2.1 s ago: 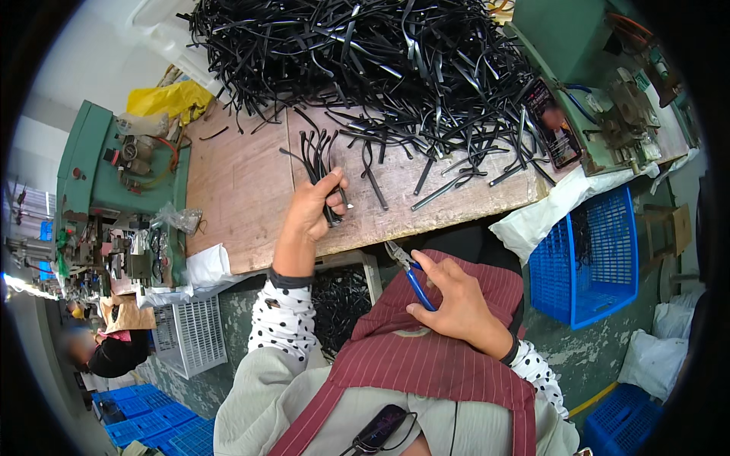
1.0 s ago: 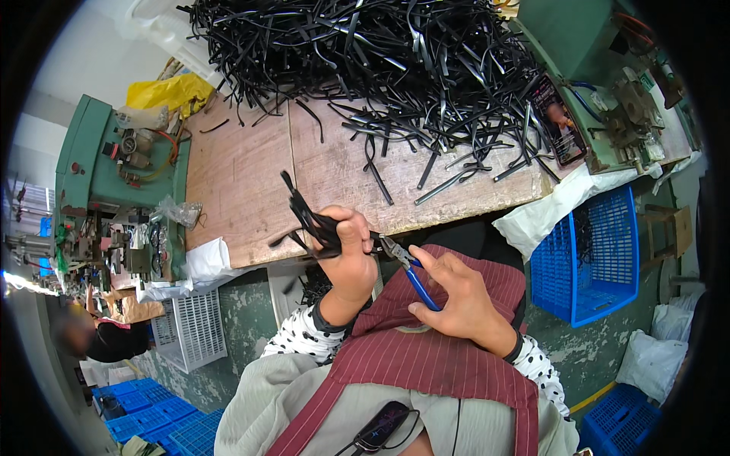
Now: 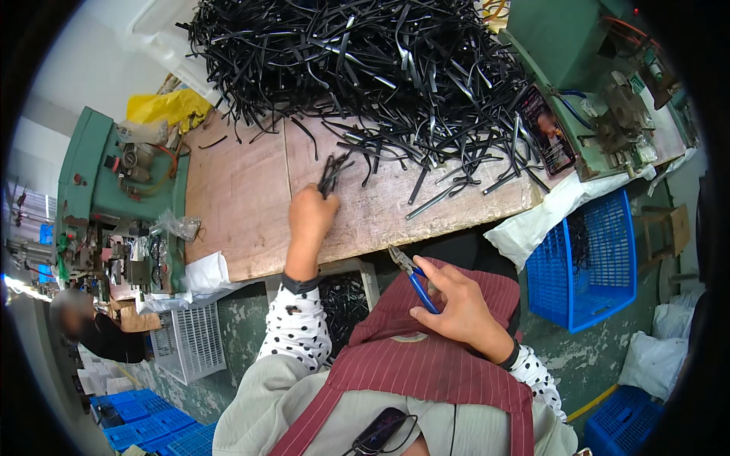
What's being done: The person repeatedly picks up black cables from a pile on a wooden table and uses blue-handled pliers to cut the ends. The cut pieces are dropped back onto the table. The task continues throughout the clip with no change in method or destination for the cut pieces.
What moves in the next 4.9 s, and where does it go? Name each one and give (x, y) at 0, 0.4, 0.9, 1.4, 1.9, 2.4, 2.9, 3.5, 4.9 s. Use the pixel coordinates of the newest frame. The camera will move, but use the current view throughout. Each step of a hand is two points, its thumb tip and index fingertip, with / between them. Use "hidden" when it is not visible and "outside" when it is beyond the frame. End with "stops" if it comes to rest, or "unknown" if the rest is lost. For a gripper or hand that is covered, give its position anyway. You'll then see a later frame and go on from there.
blue-handled cutting pliers: (412, 272) (405, 273) (397, 276) (398, 277) (399, 278) (408, 272) (424, 267) (434, 253) (399, 273)
bunch of black plastic strips: (327, 185) (334, 190) (328, 208) (330, 215) (317, 265) (333, 203) (370, 136) (333, 155) (324, 223)
left hand: (330, 196)/(320, 197) (339, 196)/(324, 201) (326, 191)/(345, 205) (327, 201)/(344, 218) (333, 251)/(342, 243) (334, 213)/(333, 195) (371, 142)/(382, 131) (345, 152)/(347, 142) (332, 220)/(350, 212)
right hand: (413, 313)/(414, 257) (410, 313)/(411, 254) (409, 306)/(403, 255) (412, 305)/(401, 258) (407, 317)/(399, 259) (409, 314)/(409, 259) (421, 308)/(430, 252) (427, 294)/(439, 240) (415, 303)/(404, 255)

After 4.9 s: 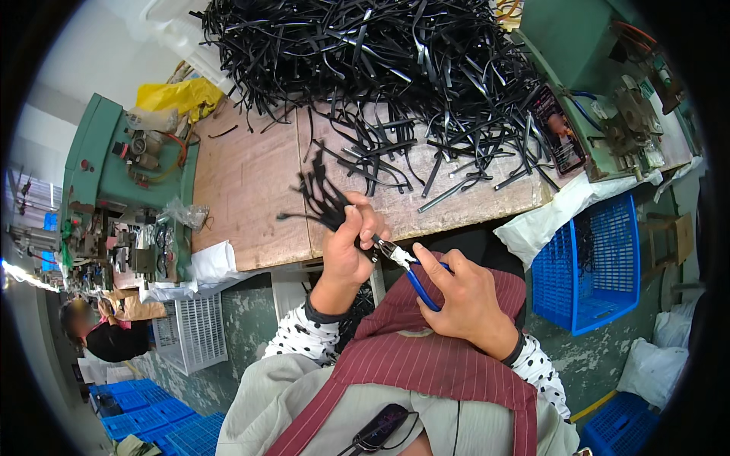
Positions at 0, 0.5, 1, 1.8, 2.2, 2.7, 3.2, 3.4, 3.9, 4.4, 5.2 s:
blue-handled cutting pliers: (411, 264) (414, 265) (419, 264) (417, 262) (419, 263) (418, 264) (418, 264) (419, 260) (433, 254) (442, 255) (413, 262)
bunch of black plastic strips: (338, 211) (336, 240) (368, 181) (363, 188) (365, 188) (348, 196) (341, 218) (352, 206) (355, 186) (378, 137) (340, 197)
left hand: (346, 208)/(364, 201) (358, 228)/(361, 213) (346, 183)/(359, 166) (356, 176)/(376, 200) (361, 178)/(379, 202) (339, 190)/(365, 207) (351, 214)/(365, 217) (352, 189)/(372, 203) (355, 161)/(373, 174) (382, 152)/(384, 141) (354, 194)/(368, 186)
right hand: (425, 296)/(417, 246) (419, 306)/(416, 249) (419, 303)/(422, 246) (429, 294)/(425, 240) (432, 297)/(426, 241) (432, 296)/(424, 245) (425, 304)/(422, 246) (425, 303)/(422, 246) (442, 290)/(418, 257) (447, 296)/(431, 256) (420, 300)/(418, 243)

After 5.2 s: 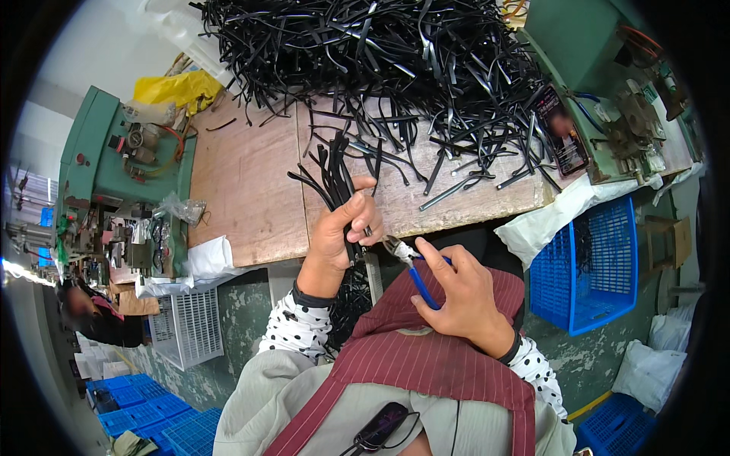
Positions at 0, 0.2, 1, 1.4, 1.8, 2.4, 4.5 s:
bunch of black plastic strips: (341, 194) (351, 195) (342, 234) (343, 214) (373, 159) (353, 174) (324, 215)
left hand: (355, 191)/(369, 183) (368, 203)/(386, 184) (372, 230)/(369, 217) (355, 206)/(369, 197) (368, 169)/(362, 159) (367, 174)/(380, 177) (327, 205)/(339, 221)

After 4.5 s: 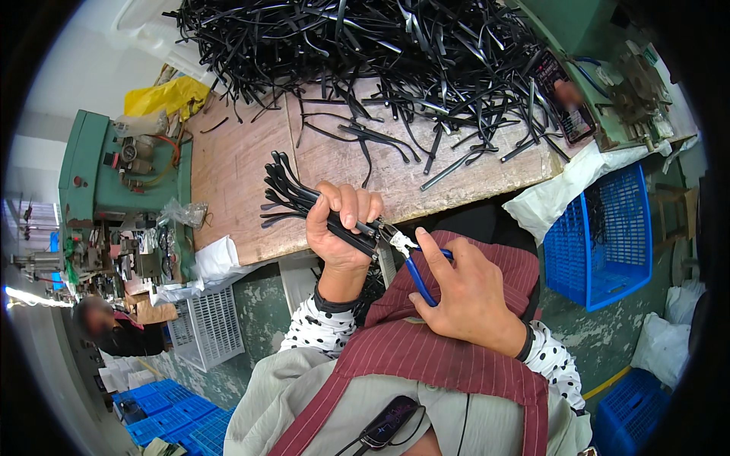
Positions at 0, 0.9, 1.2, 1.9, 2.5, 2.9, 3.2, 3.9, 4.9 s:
blue-handled cutting pliers: (412, 252) (435, 237) (436, 235) (433, 235) (438, 243) (418, 255) (420, 251) (421, 248) (437, 251)
bunch of black plastic strips: (317, 206) (344, 197) (355, 192) (350, 200) (341, 193) (351, 190) (331, 201) (331, 214) hidden
left hand: (319, 195)/(334, 211) (351, 180)/(366, 187) (357, 173)/(370, 182) (353, 182)/(363, 185) (336, 176)/(359, 190) (348, 174)/(367, 196) (332, 187)/(356, 201) (338, 196)/(355, 203) (381, 136)/(384, 117)
right hand: (421, 293)/(422, 232) (452, 269)/(446, 218) (453, 267)/(447, 217) (446, 270)/(446, 216) (440, 286)/(445, 221) (435, 275)/(425, 230) (436, 279)/(426, 231) (430, 289)/(424, 231) (436, 296)/(442, 235)

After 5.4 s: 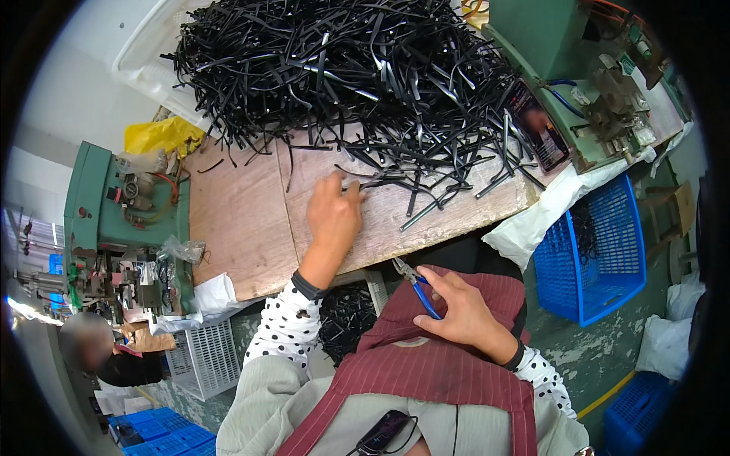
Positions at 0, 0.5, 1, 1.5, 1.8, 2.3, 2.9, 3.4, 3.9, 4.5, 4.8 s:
blue-handled cutting pliers: (416, 282) (422, 266) (403, 283) (402, 280) (407, 277) (413, 279) (413, 273) (404, 280) (406, 283) (407, 279) (412, 277)
small bunch of black plastic strips: (363, 182) (359, 219) (359, 223) (315, 256) (322, 243) (364, 176) (332, 208) (345, 215) (350, 221) (327, 249) (353, 211)
left hand: (357, 196)/(358, 181) (346, 195)/(374, 206) (350, 208)/(369, 230) (322, 254)/(347, 250) (331, 241)/(355, 242) (375, 183)/(377, 173) (338, 199)/(354, 193) (343, 206)/(361, 230) (346, 209)/(363, 235) (332, 243)/(358, 246) (368, 198)/(368, 201)
right hand: (417, 323)/(420, 267) (425, 306)/(429, 250) (421, 308)/(409, 259) (411, 316)/(406, 261) (417, 313)/(413, 261) (418, 315)/(419, 262) (417, 309)/(420, 254) (419, 309)/(409, 259) (423, 305)/(410, 261) (414, 315)/(410, 263) (415, 314)/(415, 262)

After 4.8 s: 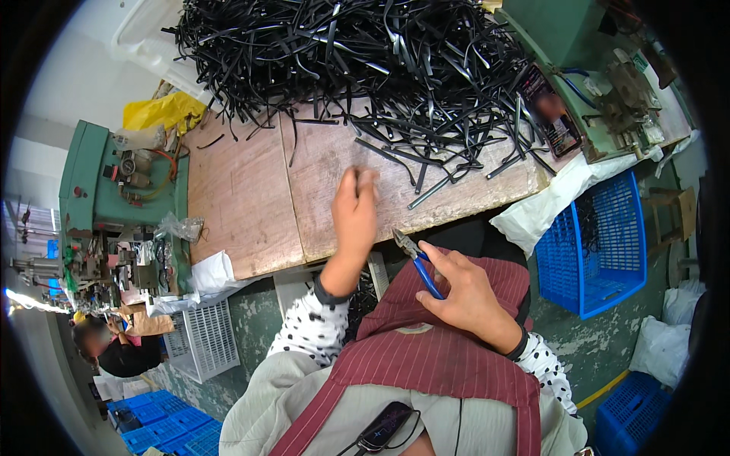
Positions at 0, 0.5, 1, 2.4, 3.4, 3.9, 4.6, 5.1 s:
blue-handled cutting pliers: (417, 258) (423, 250) (412, 255) (424, 254) (423, 249) (420, 253) (405, 263) (403, 262)
small bunch of black plastic strips: (357, 187) (342, 166) (353, 186) (395, 135) (303, 188) (338, 219) (349, 202) (325, 243)
left hand: (373, 175)/(373, 178) (352, 164)/(352, 165) (364, 175)/(379, 197) (404, 155)/(419, 132) (306, 179)/(310, 172) (355, 220)/(361, 213) (354, 191)/(373, 216) (337, 234)/(358, 234)
right hand: (420, 296)/(421, 242) (424, 292)/(430, 233) (426, 285)/(419, 233) (425, 291)/(429, 237) (425, 289)/(431, 231) (422, 293)/(428, 237) (424, 292)/(410, 241) (412, 304)/(407, 243)

